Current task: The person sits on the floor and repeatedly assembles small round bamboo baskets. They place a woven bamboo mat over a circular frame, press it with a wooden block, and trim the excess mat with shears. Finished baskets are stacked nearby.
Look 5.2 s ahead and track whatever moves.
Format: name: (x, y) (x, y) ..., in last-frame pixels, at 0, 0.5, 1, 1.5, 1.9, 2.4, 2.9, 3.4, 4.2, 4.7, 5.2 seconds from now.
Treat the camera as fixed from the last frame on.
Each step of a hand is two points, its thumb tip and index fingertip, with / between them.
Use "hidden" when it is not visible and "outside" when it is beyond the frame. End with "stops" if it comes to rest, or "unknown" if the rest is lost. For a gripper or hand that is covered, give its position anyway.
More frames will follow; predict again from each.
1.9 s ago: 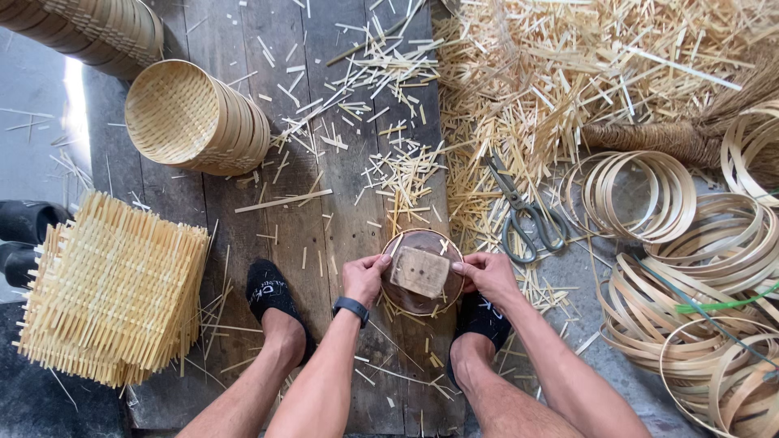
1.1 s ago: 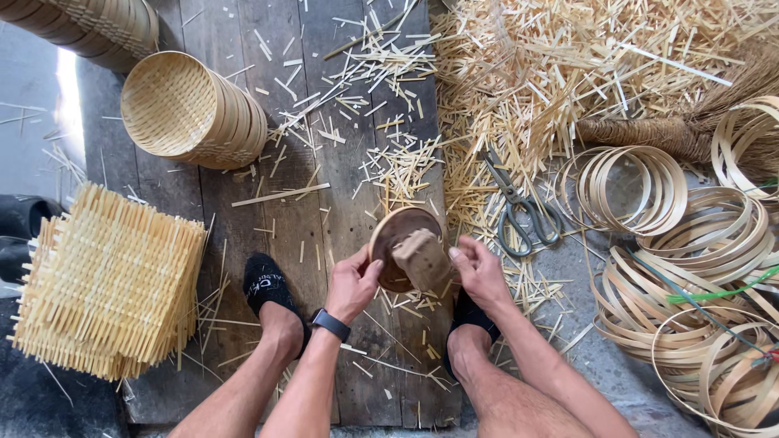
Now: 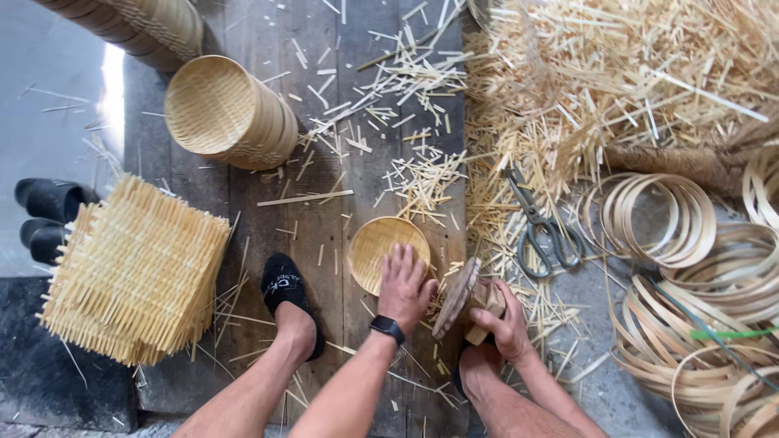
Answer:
round wooden press block: (466, 302) (459, 309) (457, 309) (409, 278) (398, 287) (398, 285) (384, 289) hidden hidden hidden hidden
small round bamboo basket: (388, 255) (235, 106) (185, 110) (205, 105) stops
woven bamboo mat: (144, 262) (144, 262) (144, 262) (144, 262) (144, 262) (143, 269) (285, 196) (405, 267) (445, 256) stops
thin bamboo hoop: hidden hidden hidden hidden hidden hidden hidden hidden (688, 227) (654, 185) (512, 362)
left hand: (428, 281)/(420, 260) (252, 171)/(263, 157) (213, 152)/(220, 146) (398, 260)/(399, 252) (231, 255)/(174, 216) (176, 299)/(148, 269) (299, 273)/(305, 258) (369, 270)/(353, 255) (335, 227)/(312, 214) (555, 262)/(559, 222) (443, 247)/(451, 270)
right hand: (479, 315)/(478, 287) (486, 312)/(481, 291) (489, 311)/(484, 288) (471, 257)/(444, 244) (447, 275)/(442, 281) (451, 276)/(446, 284) (489, 256)/(461, 256) (450, 273)/(453, 259) (685, 268)/(674, 270) (647, 231)/(638, 225) (488, 288)/(499, 273)

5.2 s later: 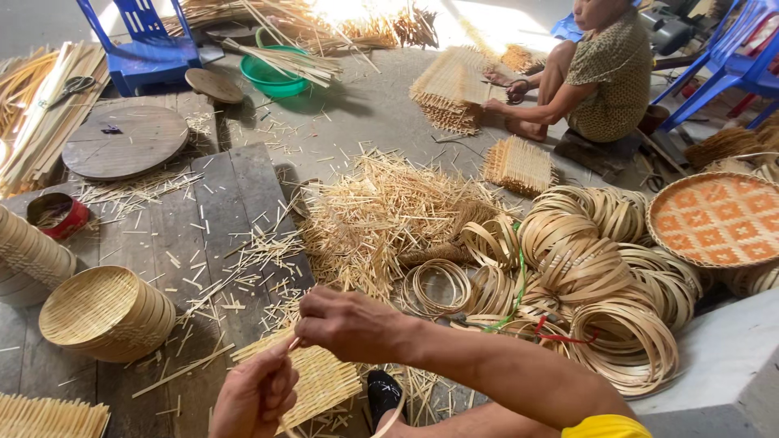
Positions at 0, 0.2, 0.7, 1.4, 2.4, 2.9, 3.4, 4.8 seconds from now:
woven bamboo mat: (304, 377) (304, 377) (304, 377) (304, 377) (304, 377) (304, 377) (304, 377) (296, 349)
thin bamboo hoop: (343, 395) (328, 395) (323, 388) (292, 377) (311, 375) (312, 370) (317, 374) (314, 362)
left hand: (277, 341)/(288, 357) (261, 325)/(280, 369) (254, 332)/(270, 359) (232, 337)/(230, 365) (276, 387)/(271, 384) (277, 383)/(271, 379) (283, 388)/(275, 383) (301, 339)/(305, 338)
right hand: (303, 343)/(308, 334) (281, 371)/(291, 365) (283, 348)/(287, 333) (317, 308)/(320, 328) (343, 352)/(347, 345) (343, 349)/(346, 343) (348, 353)/(351, 346) (305, 405)/(294, 369)

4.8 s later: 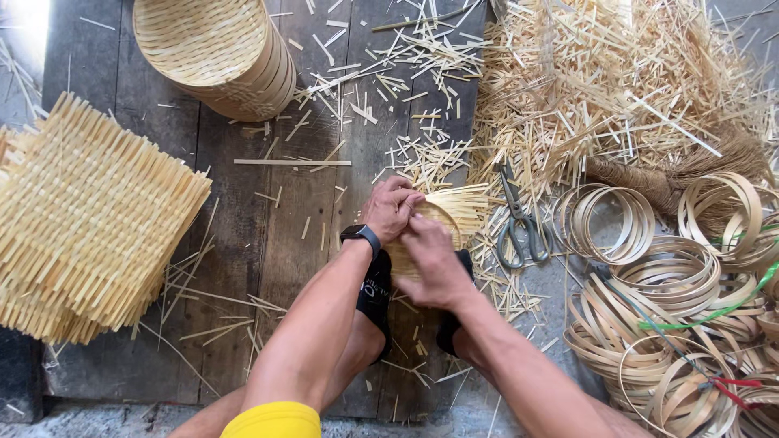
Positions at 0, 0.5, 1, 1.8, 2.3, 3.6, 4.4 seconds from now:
round wooden press block: hidden hidden (431, 206) (427, 230) (432, 243) (435, 255) (440, 250)
woven bamboo mat: (426, 231) (415, 239) (447, 240) (438, 227) (444, 238) (447, 247) (456, 242)
large metal shears: (517, 221) (517, 221) (517, 221) (505, 259) (485, 256) (483, 252) (479, 242)
left hand: (417, 198)/(419, 197) (413, 197)/(412, 196) (412, 252)/(425, 242) (433, 264)/(434, 209) (437, 268)/(420, 217) (438, 283)/(446, 232) (448, 275)/(436, 219)
right hand: (399, 279)/(401, 234) (433, 198)/(430, 222) (602, 240)/(607, 255) (495, 292)/(499, 281) (484, 269)/(506, 259) (498, 257)/(510, 252) (492, 258)/(509, 241)

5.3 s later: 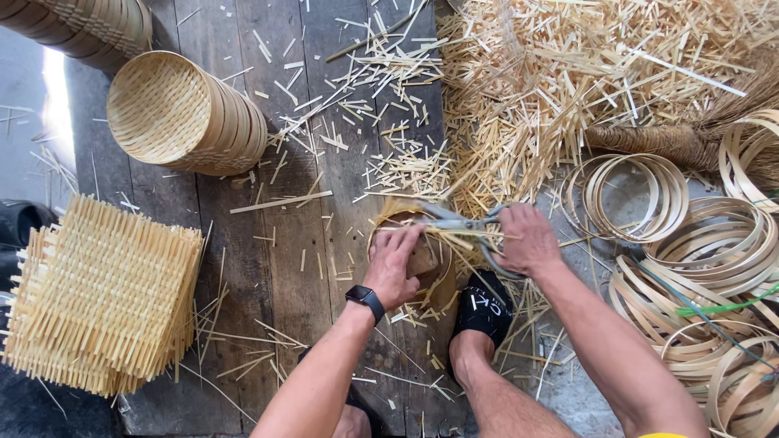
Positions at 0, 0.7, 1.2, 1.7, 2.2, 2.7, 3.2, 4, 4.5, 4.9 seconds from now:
round wooden press block: (415, 252) (415, 248) (413, 254) (412, 251) (415, 255) (418, 257) (417, 255) (401, 250) (418, 255) (469, 277)
woven bamboo mat: (411, 246) (410, 247) (409, 250) (413, 256) (417, 251) (419, 253) (416, 256) (401, 255) (406, 240) (365, 253)
large metal shears: (472, 229) (489, 234) (493, 225) (518, 214) stops
left hand: (410, 280)/(420, 223) (424, 277)/(413, 217) (408, 285)/(433, 231) (386, 198)/(374, 190) (414, 209)/(406, 207) (417, 204)/(409, 201) (389, 264)/(383, 253) (380, 273)/(383, 272) (383, 258)/(385, 238) (324, 229)/(324, 228)
right hand: (485, 239)/(508, 223) (504, 234)/(517, 231) (504, 237)/(519, 236) (461, 260)/(483, 213) (458, 239)/(463, 228) (449, 244)/(455, 246) (454, 262)/(454, 263) (428, 275)/(428, 281) (412, 259)/(409, 247) (494, 268)/(461, 268)

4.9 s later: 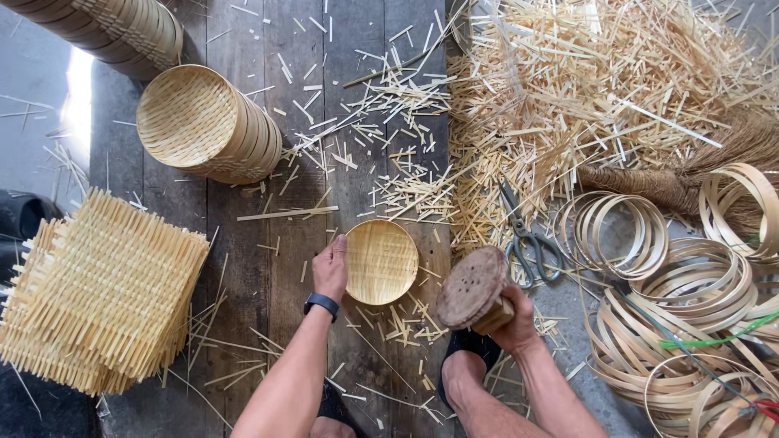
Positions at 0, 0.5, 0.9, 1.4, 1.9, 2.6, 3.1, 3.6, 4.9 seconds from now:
round wooden press block: (477, 292) (461, 310) (460, 307) (461, 305) (426, 290) (398, 261) (398, 261) hidden hidden
woven bamboo mat: (379, 262) (389, 220) (174, 98) (183, 110) (191, 106) stops
woven bamboo mat: (116, 280) (116, 280) (116, 280) (116, 280) (116, 280) (123, 269) outside (400, 265) (408, 265)
left hand: (343, 235)/(342, 236) (374, 267)/(390, 253) (183, 147)/(195, 137) (190, 162)/(200, 149) (392, 272)/(403, 273) (179, 305)/(102, 272) outside (398, 329)/(394, 295) (390, 257)/(381, 236)
right hand: (502, 283)/(470, 282) (485, 301)/(466, 296) (481, 297)/(460, 302) (485, 298)/(468, 294) (450, 276)/(423, 274) (455, 283)/(446, 283) (458, 279)/(448, 279) (434, 276)/(437, 260) (634, 256)/(636, 252)

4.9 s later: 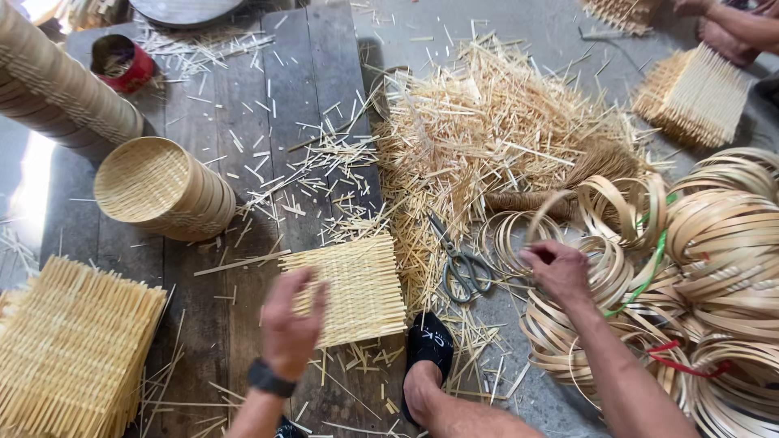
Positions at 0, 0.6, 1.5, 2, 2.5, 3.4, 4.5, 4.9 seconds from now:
woven bamboo mat: (346, 291) (346, 291) (346, 291) (346, 291) (346, 291) (346, 291) (402, 242) (396, 252)
thin bamboo hoop: (560, 229) (435, 367) (342, 286) (357, 320) (350, 288) (359, 280) hidden hidden
left hand: (325, 285)/(315, 268) (365, 314)/(378, 314) (264, 270)/(295, 274) (308, 267)/(298, 290) (307, 279)/(307, 276) (319, 279)/(313, 276) (355, 223)/(352, 223) (353, 244)/(354, 242)
right hand: (525, 257)/(527, 254) (396, 329)/(396, 310) (406, 242)/(388, 246) (387, 253)/(412, 280) (386, 269)/(392, 262) (393, 267)/(396, 260) (392, 276)/(396, 270) (379, 281)/(383, 271)

